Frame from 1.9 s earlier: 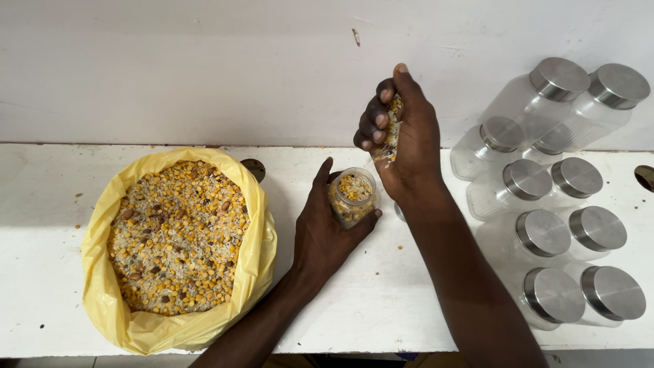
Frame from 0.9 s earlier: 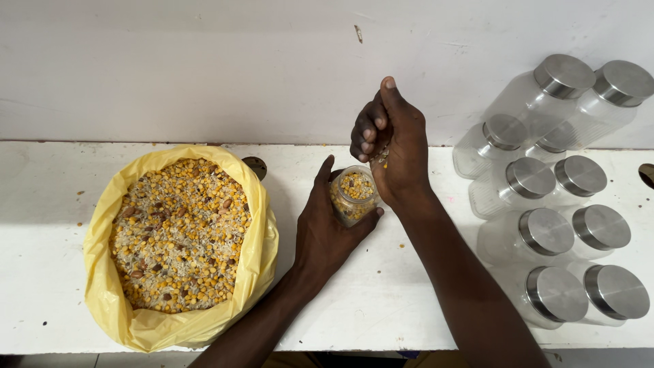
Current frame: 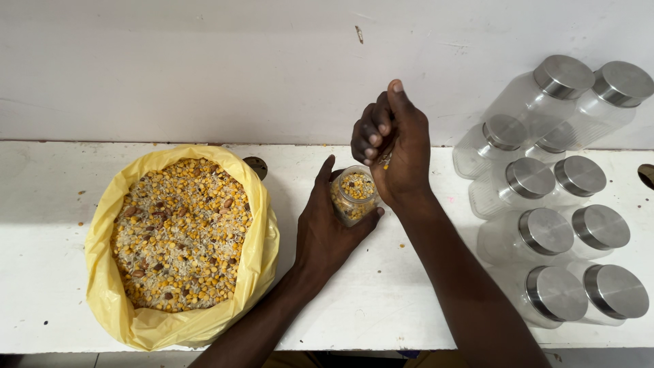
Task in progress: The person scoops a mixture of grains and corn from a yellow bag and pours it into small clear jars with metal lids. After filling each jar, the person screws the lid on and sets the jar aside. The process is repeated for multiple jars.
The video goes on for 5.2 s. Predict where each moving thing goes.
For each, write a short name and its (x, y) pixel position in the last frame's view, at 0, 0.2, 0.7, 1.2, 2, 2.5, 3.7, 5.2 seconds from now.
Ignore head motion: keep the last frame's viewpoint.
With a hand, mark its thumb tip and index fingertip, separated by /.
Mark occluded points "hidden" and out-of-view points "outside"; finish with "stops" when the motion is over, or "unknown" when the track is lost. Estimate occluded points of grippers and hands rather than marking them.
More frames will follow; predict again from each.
handful of mixed grains: hidden hidden hidden hidden (221, 165) (389, 119) (402, 117) (387, 144)
right hand: (403, 83)/(393, 134) (412, 74)/(408, 132) (77, 178)/(112, 211) (120, 258)/(160, 237) (199, 120)/(210, 147) (380, 69)/(387, 93) (409, 59)/(403, 80) (404, 63)/(394, 104)

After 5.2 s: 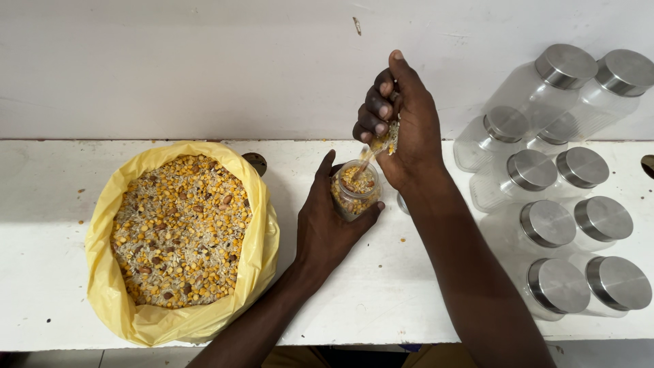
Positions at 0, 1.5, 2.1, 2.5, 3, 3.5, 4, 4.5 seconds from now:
metal jar lid: (403, 203) hidden hidden hidden (403, 200) (383, 141) (364, 176) (361, 177)
right hand: (402, 54)/(392, 96) (374, 92)/(365, 122) (368, 125)/(342, 126) (382, 158)/(356, 148) (392, 217)/(392, 171) (372, 151)/(383, 128) (355, 203)/(362, 176) (349, 204)/(358, 177)

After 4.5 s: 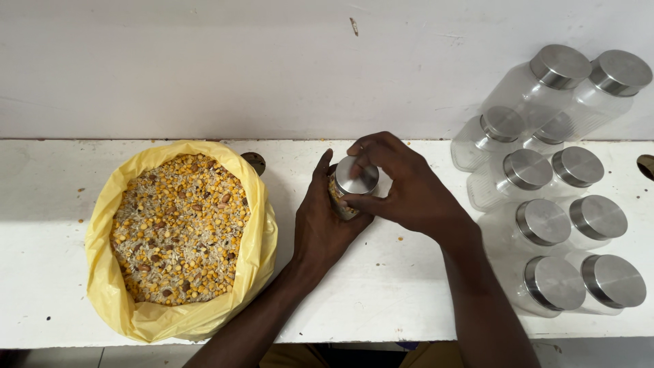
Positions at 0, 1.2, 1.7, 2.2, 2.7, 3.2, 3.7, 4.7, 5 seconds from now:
small clear jar: (345, 198) (344, 198) (344, 199) (342, 199) (343, 200) (341, 196) (348, 200) (326, 151) (264, 149)
metal jar lid: (357, 175) (355, 174) (353, 175) (354, 177) (355, 176) (353, 178) (356, 177) (331, 138) (264, 130)
left hand: (375, 213)/(324, 152) (374, 213)/(323, 153) (376, 213)/(324, 152) (376, 215)/(323, 152) (374, 213)/(324, 152) (375, 214)/(320, 151) (379, 214)/(323, 151) (360, 205)/(334, 199) (366, 231)/(358, 223)
right hand: (346, 202)/(354, 175) (354, 201)/(366, 180) (356, 203)/(374, 195) (345, 199)/(347, 161) (344, 198)/(354, 155) (342, 202)/(349, 150) (332, 185)/(361, 158) (315, 161)/(326, 117) (255, 151)/(262, 115)

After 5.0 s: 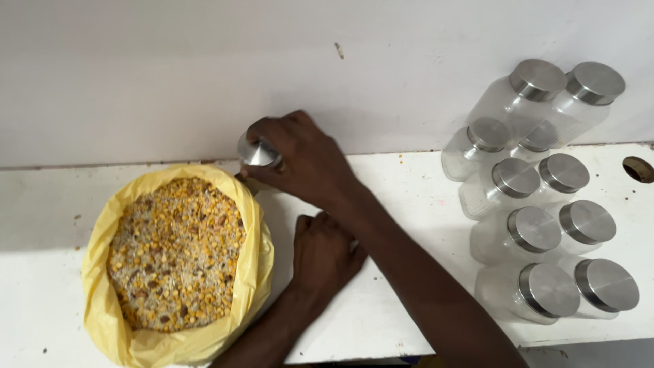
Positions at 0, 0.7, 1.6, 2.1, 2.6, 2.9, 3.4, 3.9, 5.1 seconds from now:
small clear jar: (259, 168) (260, 169) (271, 159) stops
small clear jar: (512, 103) (512, 103) (512, 103) (545, 93) (482, 118) (367, 164) (330, 172) stops
metal jar lid: (538, 79) (538, 79) (538, 79) (564, 71) (518, 85) (371, 147) (339, 155) (342, 151) (355, 140)
left hand: (363, 243)/(355, 236) (358, 246)/(353, 240) (547, 109)/(535, 62) (573, 92)/(545, 59) (542, 120)/(506, 58) (405, 158)/(371, 117) (360, 171)/(313, 130) (363, 183)/(319, 146) (367, 182)/(322, 151)
right hand: (249, 171)/(254, 136) (257, 165)/(264, 133) (320, 173)/(329, 172) (306, 183)/(318, 185) (314, 175)/(322, 163) (346, 144)/(351, 138) (343, 150)/(342, 138) (325, 177)/(341, 119) (338, 153)/(345, 122)

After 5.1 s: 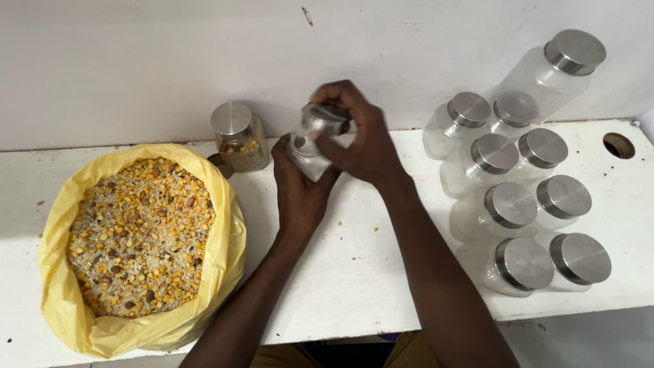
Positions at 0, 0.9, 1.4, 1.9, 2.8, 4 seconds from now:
small clear jar: (311, 153) (317, 159) (318, 155) (317, 157) (318, 159) (325, 161)
metal jar lid: (325, 120) (390, 181) (374, 175) stops
left hand: (342, 166)/(297, 133) (347, 170)/(293, 142) (347, 169)/(291, 142) (347, 169)/(294, 141) (347, 171)/(296, 142) (355, 175)/(301, 143)
right hand: (308, 134)/(316, 101) (387, 170)/(377, 166) (166, 210)/(168, 163) (105, 274)/(124, 216) (111, 246)/(128, 241) (367, 13)/(366, 38)

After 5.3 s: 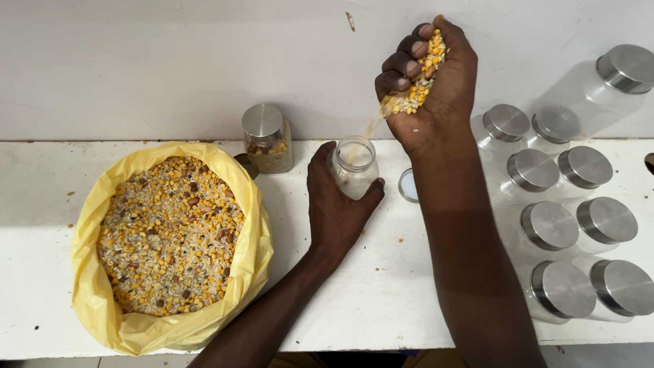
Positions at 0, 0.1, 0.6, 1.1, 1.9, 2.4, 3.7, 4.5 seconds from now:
handful of mixed grains: (420, 80) (420, 78) (418, 77) (418, 77) (414, 80) (416, 81) (412, 79) (409, 87)

